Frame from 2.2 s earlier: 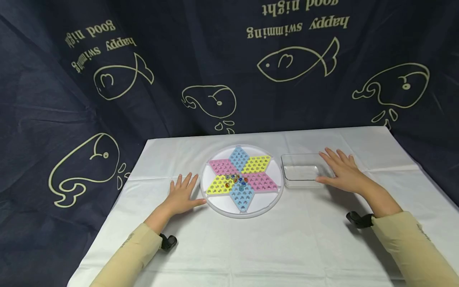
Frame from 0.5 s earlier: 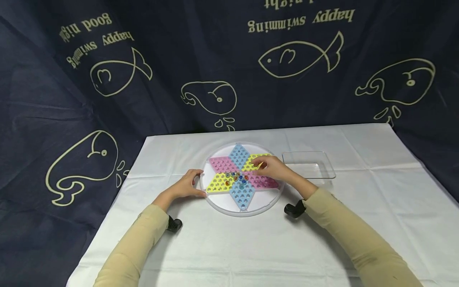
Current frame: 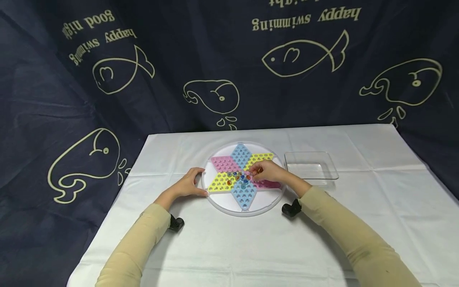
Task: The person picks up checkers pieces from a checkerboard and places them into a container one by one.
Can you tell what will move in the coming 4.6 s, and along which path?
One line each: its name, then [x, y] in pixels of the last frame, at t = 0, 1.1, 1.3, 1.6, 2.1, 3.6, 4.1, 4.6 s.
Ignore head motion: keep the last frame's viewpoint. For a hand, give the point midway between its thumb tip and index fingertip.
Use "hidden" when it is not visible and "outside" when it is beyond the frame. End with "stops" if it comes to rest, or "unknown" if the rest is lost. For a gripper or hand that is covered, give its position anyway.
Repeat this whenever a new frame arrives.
red glass marble: [248, 177] [248, 177] [248, 177] [249, 175] [253, 170] [288, 152] [300, 152] [306, 154]
right hand: [255, 176] [252, 179] [252, 179] [253, 178] [256, 172] [292, 154] [302, 153] [309, 155]

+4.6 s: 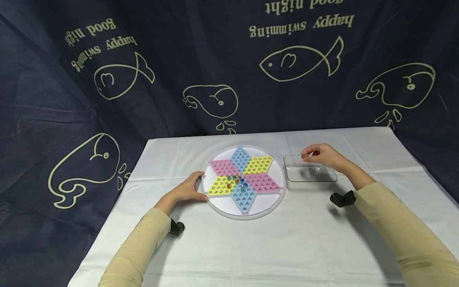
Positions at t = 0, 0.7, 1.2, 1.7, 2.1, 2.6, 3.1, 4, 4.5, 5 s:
red glass marble: [303, 156] [298, 182] stops
right hand: [307, 157] [311, 160] [305, 158] [283, 157] [269, 163] [256, 174] [251, 182] [249, 187] stops

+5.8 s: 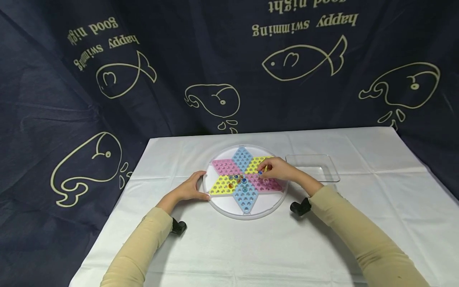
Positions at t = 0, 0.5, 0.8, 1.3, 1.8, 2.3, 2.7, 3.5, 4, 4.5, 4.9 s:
light blue glass marble: [260, 173] [271, 167] [280, 163] [291, 161] [301, 161] [311, 163] [313, 165] [296, 183] stops
right hand: [263, 175] [275, 168] [284, 165] [294, 163] [304, 163] [314, 164] [317, 167] [313, 162] [290, 162] [272, 167] [260, 173]

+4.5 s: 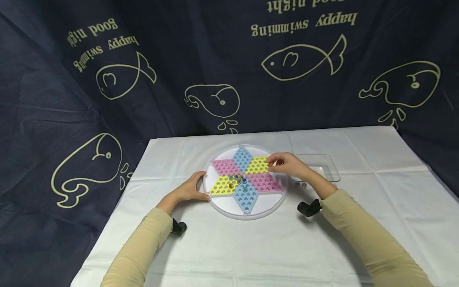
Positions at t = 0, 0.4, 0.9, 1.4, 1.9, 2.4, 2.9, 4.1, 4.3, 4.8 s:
teal glass marble: [245, 189] [245, 189] [245, 189] [245, 189] [245, 189] [246, 189] [247, 187] [262, 171] [268, 168] [282, 164]
right hand: [272, 167] [260, 173] [252, 182] [250, 189] [249, 191] [250, 194] [252, 190] [266, 173] [271, 171] [285, 167]

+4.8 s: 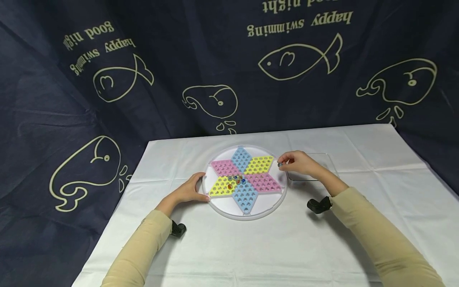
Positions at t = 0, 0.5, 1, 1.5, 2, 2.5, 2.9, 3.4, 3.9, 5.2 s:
teal glass marble: [280, 164] [290, 163] [297, 164] [304, 165] [291, 180] stops
right hand: [283, 166] [293, 165] [301, 165] [307, 166] [309, 166] [302, 163] [285, 162] [262, 166] [250, 174] [247, 185]

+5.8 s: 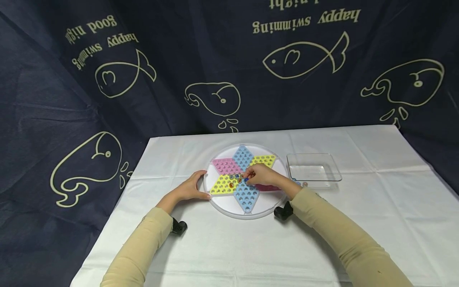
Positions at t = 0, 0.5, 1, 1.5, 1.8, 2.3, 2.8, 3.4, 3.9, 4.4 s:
dark blue glass marble: [246, 180] [249, 174] [257, 168] [267, 165] [274, 163] [285, 160] [296, 161] [305, 160] [312, 162] [314, 162]
right hand: [250, 183] [254, 178] [260, 172] [271, 167] [278, 165] [288, 163] [299, 163] [308, 163] [314, 164] [317, 164]

